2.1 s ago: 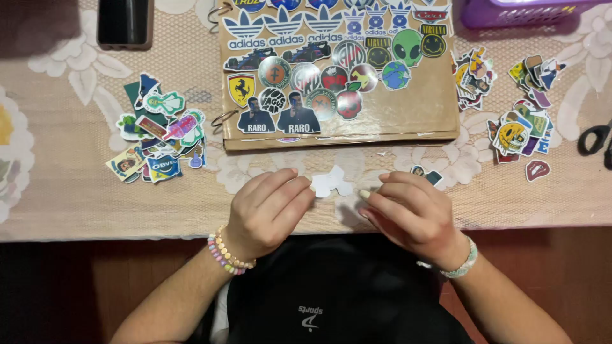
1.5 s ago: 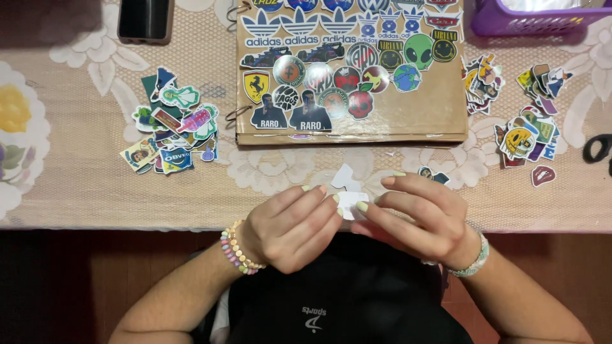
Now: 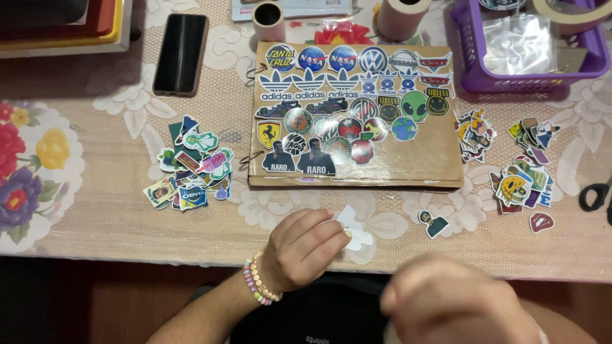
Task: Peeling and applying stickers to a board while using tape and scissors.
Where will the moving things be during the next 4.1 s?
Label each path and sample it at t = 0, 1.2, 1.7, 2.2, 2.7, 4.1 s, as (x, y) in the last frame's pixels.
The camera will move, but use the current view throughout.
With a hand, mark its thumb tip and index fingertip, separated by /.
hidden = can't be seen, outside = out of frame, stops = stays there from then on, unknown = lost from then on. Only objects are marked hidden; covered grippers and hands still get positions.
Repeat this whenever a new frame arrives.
left hand: (336, 248)/(346, 237) (360, 210)/(352, 176) (360, 211)/(355, 177) (358, 211)/(354, 177) (359, 214)/(356, 179) (459, 22)/(458, 24)
right hand: (377, 333)/(381, 305) (445, 118)/(454, 101) (444, 118)/(451, 99) (442, 121)/(445, 101) (458, 137)/(448, 127) (496, 99)/(488, 66)

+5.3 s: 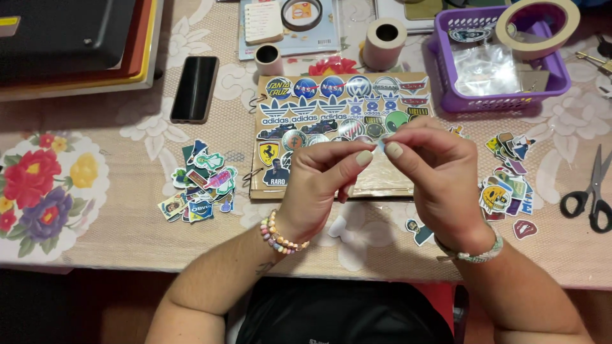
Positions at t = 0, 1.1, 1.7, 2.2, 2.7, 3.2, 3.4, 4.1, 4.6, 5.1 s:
small portrait sticker of a man in a dark top: (338, 228) (338, 228) (338, 228) (338, 228) (338, 228) (340, 229) (340, 229) (342, 229) (341, 227) (342, 251)
small piece of clear tape: (379, 145) (385, 208) (383, 218) (385, 213) (387, 223) (396, 226) (394, 222) (344, 236) hidden hidden
left hand: (368, 156)/(371, 142) (370, 230)/(374, 231) (373, 226)/(365, 179) (377, 216)/(366, 148) (378, 226)/(369, 164) (385, 236)/(389, 218) (386, 230)/(389, 219) (314, 244)/(316, 227) (316, 245)/(318, 238) (334, 256)/(336, 252)
right hand: (390, 143)/(391, 134) (388, 215)/(392, 224) (392, 225)/(388, 222) (395, 219)/(397, 212) (422, 233)/(396, 220) (403, 232)/(407, 224) (400, 224)/(402, 222) (344, 269)/(347, 242) (339, 259)/(345, 233) (364, 270)/(351, 256)

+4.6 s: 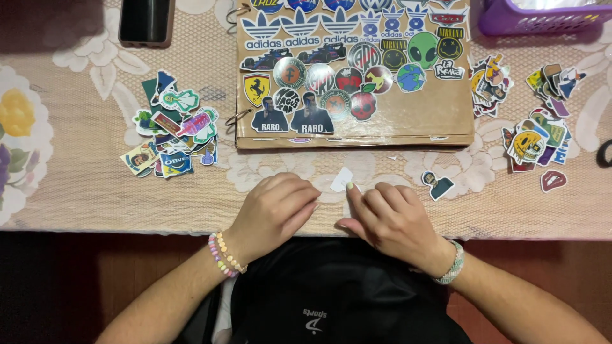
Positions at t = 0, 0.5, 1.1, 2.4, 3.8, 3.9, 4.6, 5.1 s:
small portrait sticker of a man in a dark top: (343, 182) (349, 210) (367, 202) (428, 86) (427, 85) (421, 86) (434, 88) (434, 88)
left hand: (316, 205)/(319, 197) (341, 221)/(342, 215) (356, 208)/(357, 201) (361, 174)/(361, 144) (365, 180)/(368, 156) (363, 178)/(366, 155) outside outside
right hand: (343, 220)/(350, 190) (376, 236)/(360, 219) (392, 217)/(378, 209) (431, 74)/(440, 50) (440, 103)/(425, 88) (437, 106)/(423, 94) (493, 44)/(505, 7) (489, 51)/(504, 9)

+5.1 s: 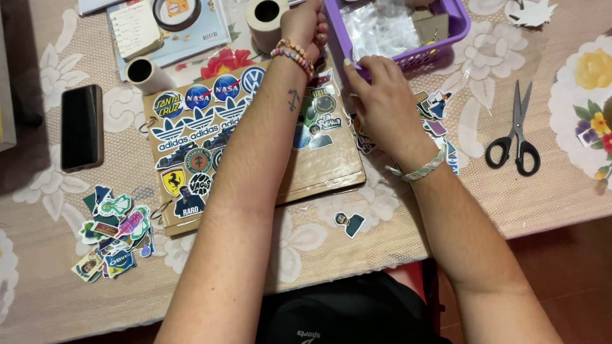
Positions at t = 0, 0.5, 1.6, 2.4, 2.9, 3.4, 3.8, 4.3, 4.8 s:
small piece of clear tape: hidden hidden (236, 183) (252, 244) (254, 253) (237, 262) (240, 254) (246, 247) (247, 250)
left hand: (322, 1)/(320, 9) (318, 3)/(325, 10) (234, 201)/(234, 193) (204, 276)/(204, 298) (216, 282)/(213, 289) (223, 272)/(198, 245) (227, 264)/(203, 235) (230, 255)/(230, 256) (243, 251)/(252, 246)
right hand: (353, 96)/(349, 64) (352, 101)/(349, 63) (245, 185)/(246, 175) (256, 251)/(258, 251) (259, 257)/(260, 257) (255, 265)/(255, 264) (260, 256)/(259, 253) (266, 251)/(264, 242) (251, 256)/(248, 252)

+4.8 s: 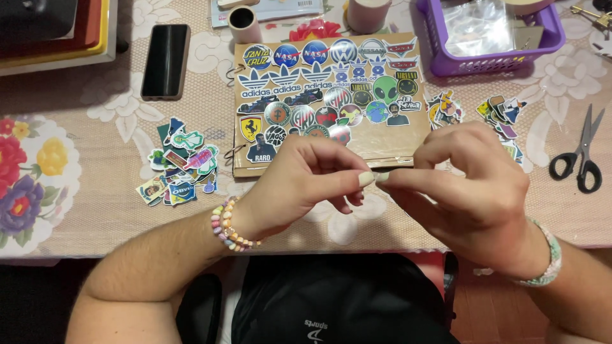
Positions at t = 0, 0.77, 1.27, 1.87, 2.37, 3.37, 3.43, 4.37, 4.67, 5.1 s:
small portrait sticker of a man in a dark top: (412, 206) (412, 206) (403, 215) (395, 224) (385, 216) stops
yellow smiley-skull sticker: (489, 163) (489, 163) (489, 163) (489, 163) (477, 172) (383, 191) (379, 191) (388, 142) (364, 131) (364, 133)
small piece of clear tape: (377, 178) (455, 173) outside (507, 163) hidden hidden hidden hidden hidden hidden
left hand: (367, 180)/(370, 180) (368, 208)/(371, 223) (407, 206)/(411, 204) (389, 222)/(392, 220) (385, 214)/(388, 207) (376, 214)/(377, 208) (375, 212)/(375, 205) (379, 197)/(353, 191) (385, 214)/(371, 173) (385, 220)/(369, 165)
right hand: (389, 180)/(388, 175) (486, 204)/(475, 176) outside (480, 188)/(509, 169) (487, 168)/(517, 141) (390, 204)/(395, 206) (390, 202)/(394, 206) (405, 134)/(403, 127) (373, 118)/(376, 95) (371, 122)/(378, 105)

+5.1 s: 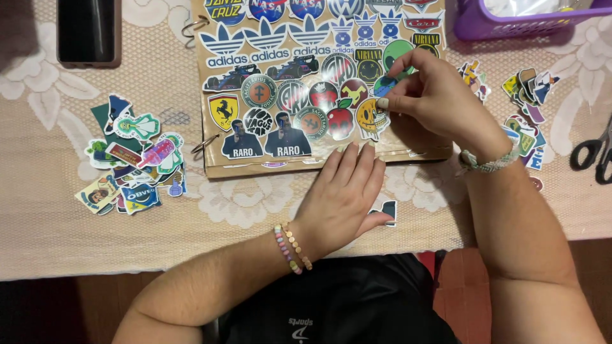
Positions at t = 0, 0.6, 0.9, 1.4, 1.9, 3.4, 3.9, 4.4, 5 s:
yellow smiley-skull sticker: (372, 117) (371, 116) (370, 118) (369, 119) (369, 119) (386, 124) stops
right hand: (381, 103)/(391, 81) (379, 105)/(389, 85) (383, 105)/(391, 84) (380, 109)/(389, 88) (378, 118)/(381, 115) (471, 66)/(500, 12) (474, 66)/(502, 11) (473, 63)/(505, 5) (507, 100)/(510, 67)

